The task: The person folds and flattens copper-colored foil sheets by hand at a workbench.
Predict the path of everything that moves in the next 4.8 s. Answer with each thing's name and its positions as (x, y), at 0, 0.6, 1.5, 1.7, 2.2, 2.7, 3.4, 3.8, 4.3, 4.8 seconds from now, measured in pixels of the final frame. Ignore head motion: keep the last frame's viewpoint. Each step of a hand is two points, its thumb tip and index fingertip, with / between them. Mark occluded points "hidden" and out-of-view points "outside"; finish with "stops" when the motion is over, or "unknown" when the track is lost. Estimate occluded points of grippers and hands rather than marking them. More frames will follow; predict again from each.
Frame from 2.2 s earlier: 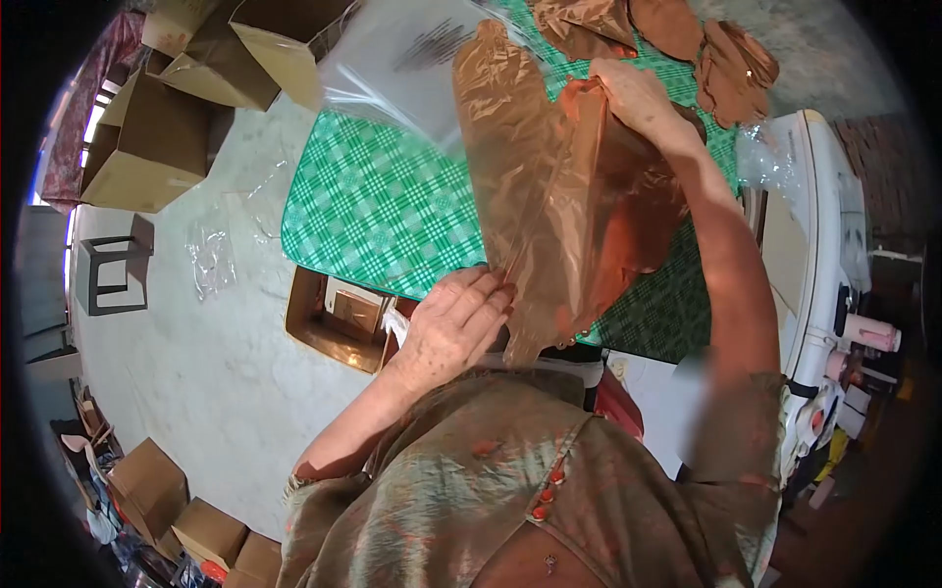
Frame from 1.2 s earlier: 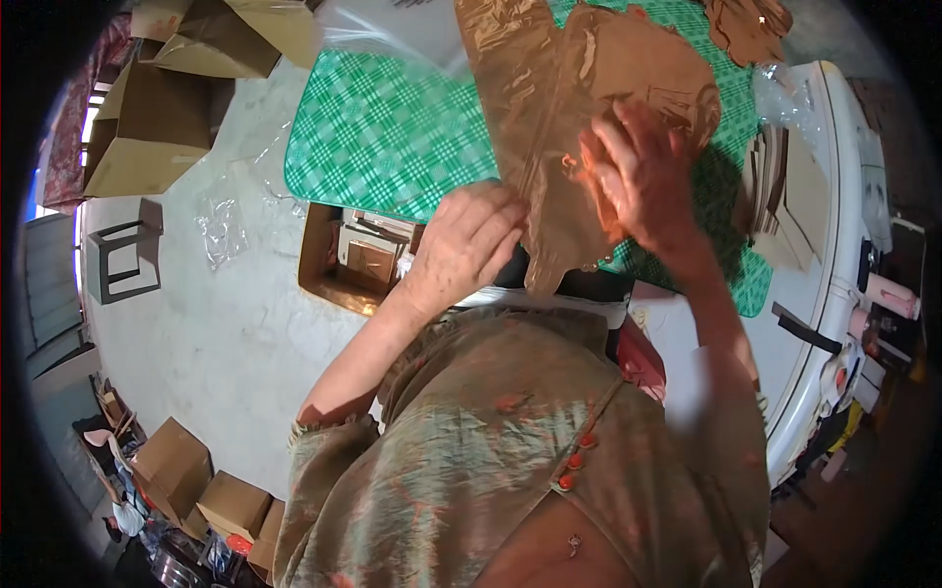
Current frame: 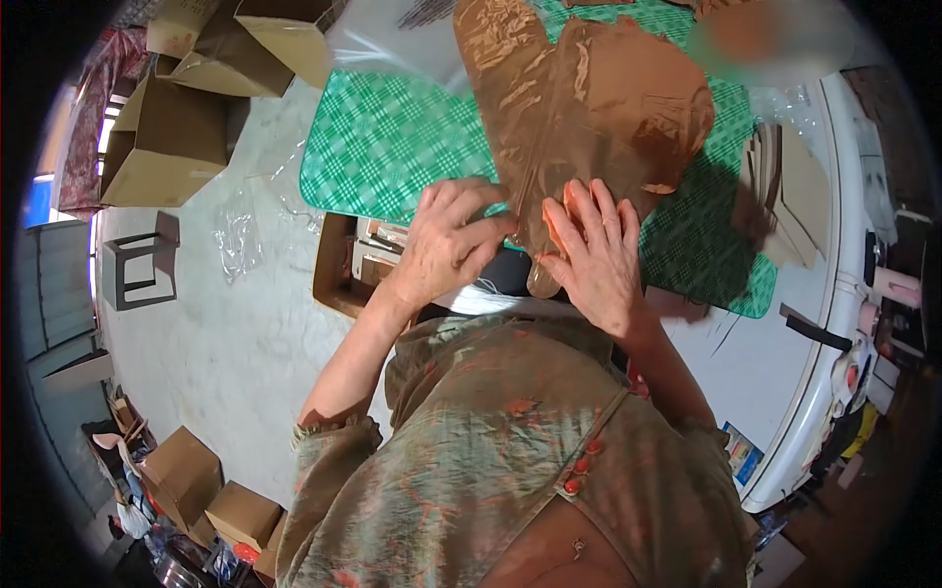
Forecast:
left hand: (494, 241)/(511, 226) (497, 236)/(511, 219) (510, 202)/(523, 173) (538, 158)/(552, 126) (517, 145)/(534, 106) (518, 140)/(533, 101) (521, 142)/(533, 109) (518, 143)/(536, 108) (524, 142)/(537, 110) (527, 138)/(540, 110)
right hand: (546, 261)/(552, 204) (548, 259)/(555, 203) (547, 256)/(556, 199) (546, 257)/(557, 199) (549, 178)/(549, 125) (554, 169)/(552, 121) (565, 128)/(577, 81) (565, 126)/(576, 79) (578, 124)/(595, 74) (574, 104)/(585, 61)

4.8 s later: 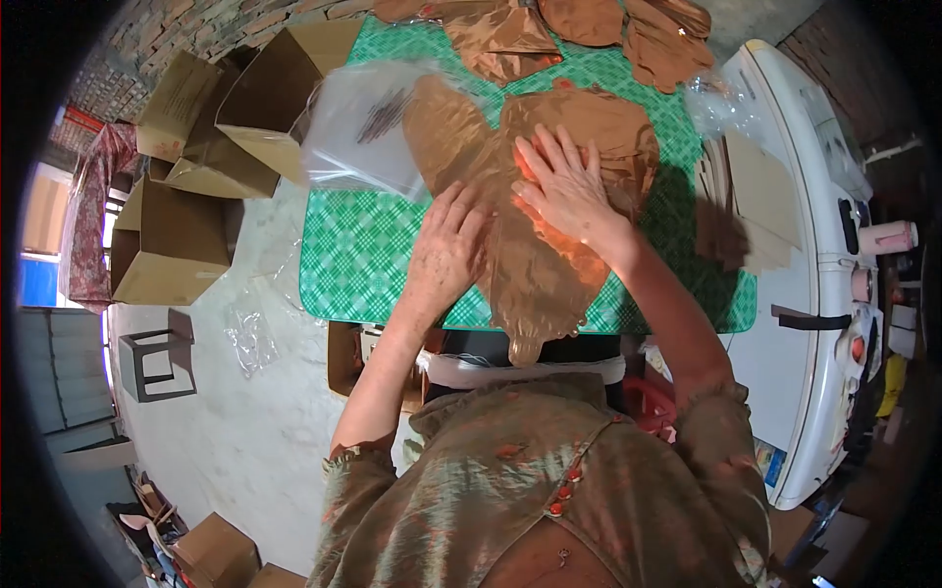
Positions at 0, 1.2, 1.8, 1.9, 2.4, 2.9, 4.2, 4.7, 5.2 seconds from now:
copper foil balloon sheet: (530, 203) (534, 205) (556, 206) stops
left hand: (482, 231)/(488, 203) (442, 199)/(450, 205) (490, 160)/(476, 127) (499, 153)/(479, 119) (548, 179)/(527, 128) (500, 166)/(494, 132) (517, 184)/(513, 140) (523, 189)/(515, 141) (527, 189)/(517, 141)

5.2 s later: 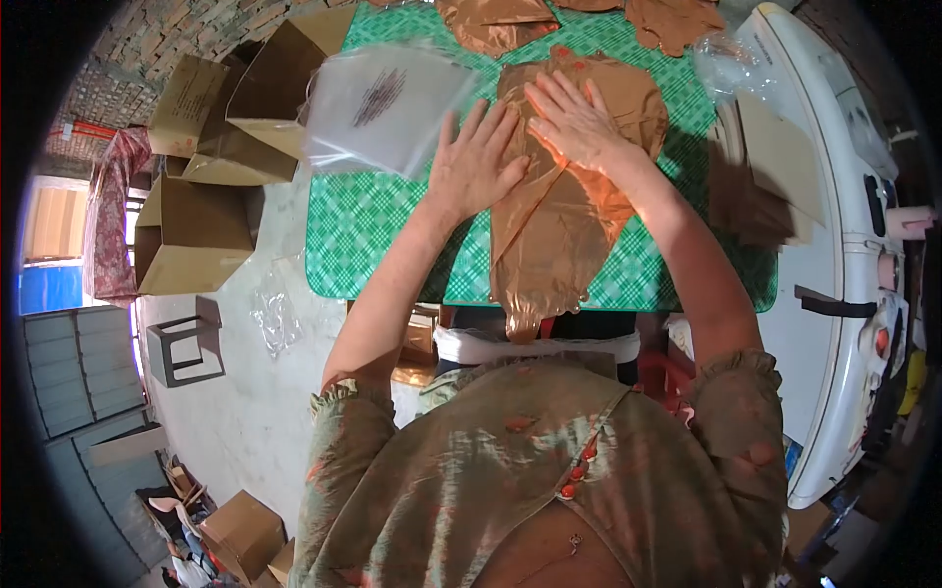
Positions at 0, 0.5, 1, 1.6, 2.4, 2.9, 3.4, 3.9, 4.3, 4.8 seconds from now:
copper foil balloon sheet: (559, 181) (563, 182) (560, 184) (566, 189) (578, 172) (573, 172) (568, 179) (563, 186) (567, 180) (568, 179)
left hand: (523, 160)/(511, 111) (527, 210)/(540, 163) (543, 157)/(538, 99) (555, 161)/(550, 109) (553, 150)/(545, 105) (552, 158)/(543, 112) unknown
right hand: (534, 122)/(531, 84) (535, 121)/(531, 84) (542, 122)/(533, 87) (572, 180)/(529, 135) unknown

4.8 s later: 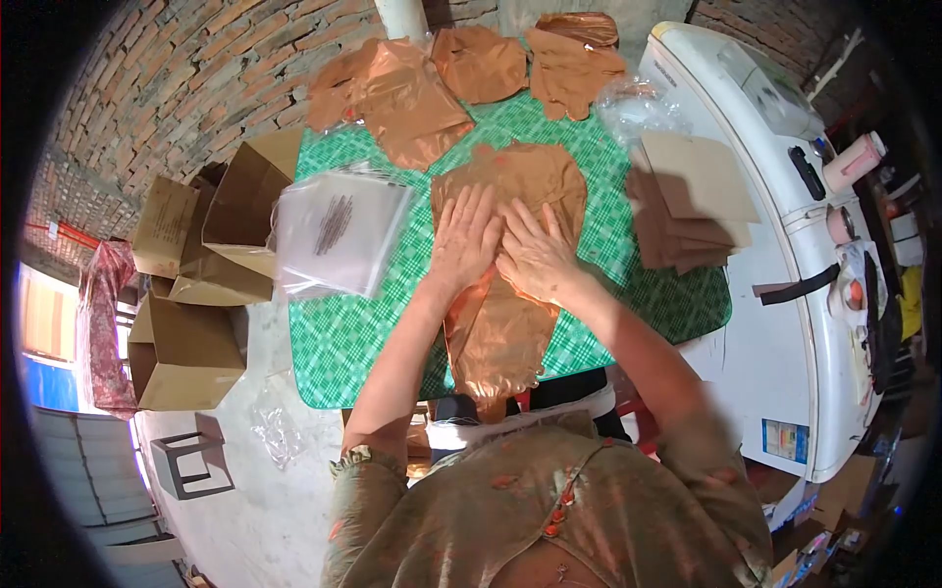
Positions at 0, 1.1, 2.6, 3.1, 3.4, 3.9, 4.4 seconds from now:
left hand: (497, 224)/(491, 190) (502, 229)/(494, 194) (503, 230)/(488, 217) (502, 230)/(487, 219) (490, 218)/(472, 196) (498, 233)/(485, 198) (497, 233)/(483, 198)
right hand: (500, 256)/(504, 223) (510, 142)/(528, 138) (502, 191)/(499, 160) (499, 195)/(499, 159) (499, 195)/(500, 159) (502, 199)/(501, 162) (497, 171)/(494, 142)

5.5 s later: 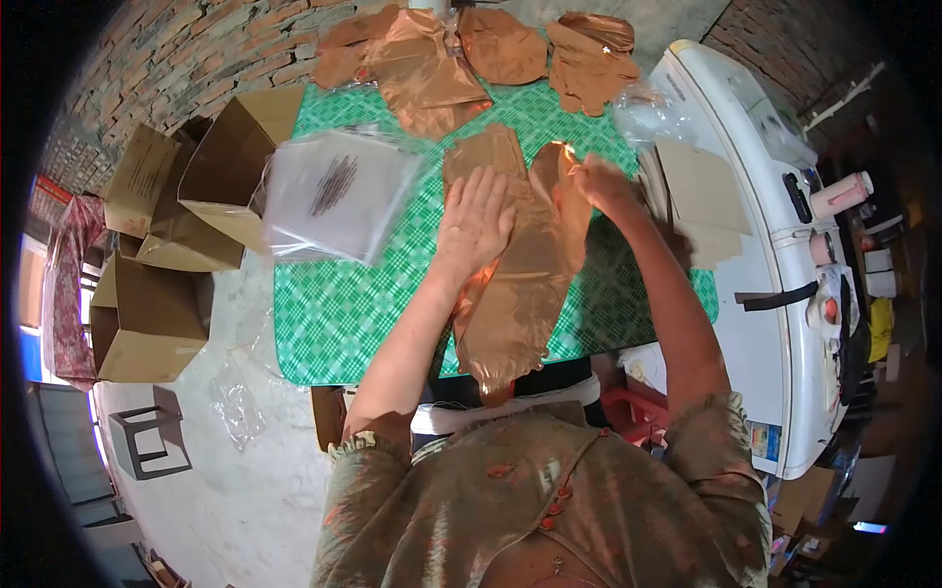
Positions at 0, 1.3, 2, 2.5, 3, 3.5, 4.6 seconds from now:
copper foil balloon sheet: (515, 256) (496, 255) stops
right hand: (571, 171)/(581, 172) (535, 230)/(536, 190) (522, 228)/(520, 190) (513, 225)/(512, 186) (508, 229)/(503, 195) (507, 230)/(503, 207) (553, 364)/(546, 334)

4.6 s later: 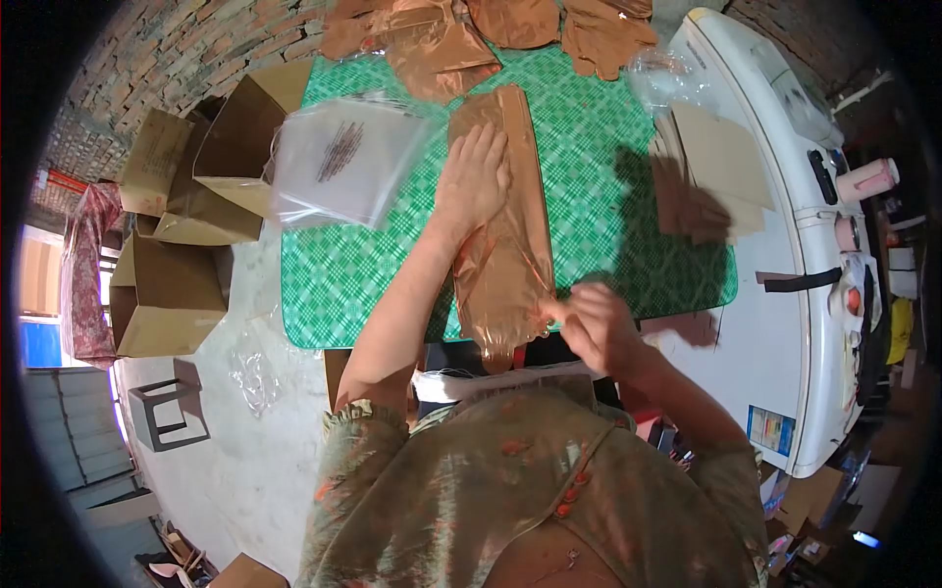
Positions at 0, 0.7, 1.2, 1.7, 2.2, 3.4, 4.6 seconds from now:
left hand: (504, 164)/(501, 130) (505, 166)/(499, 132) (505, 164)/(500, 130) (504, 165)/(501, 130) (505, 165)/(501, 132) (504, 166)/(502, 132) (518, 176)/(512, 140)
right hand: (557, 332)/(551, 300) (512, 125)/(521, 93) (520, 173)/(521, 135) (524, 93)/(529, 74) (611, 270)/(641, 238) (546, 228)/(545, 184) (538, 205)/(537, 167)

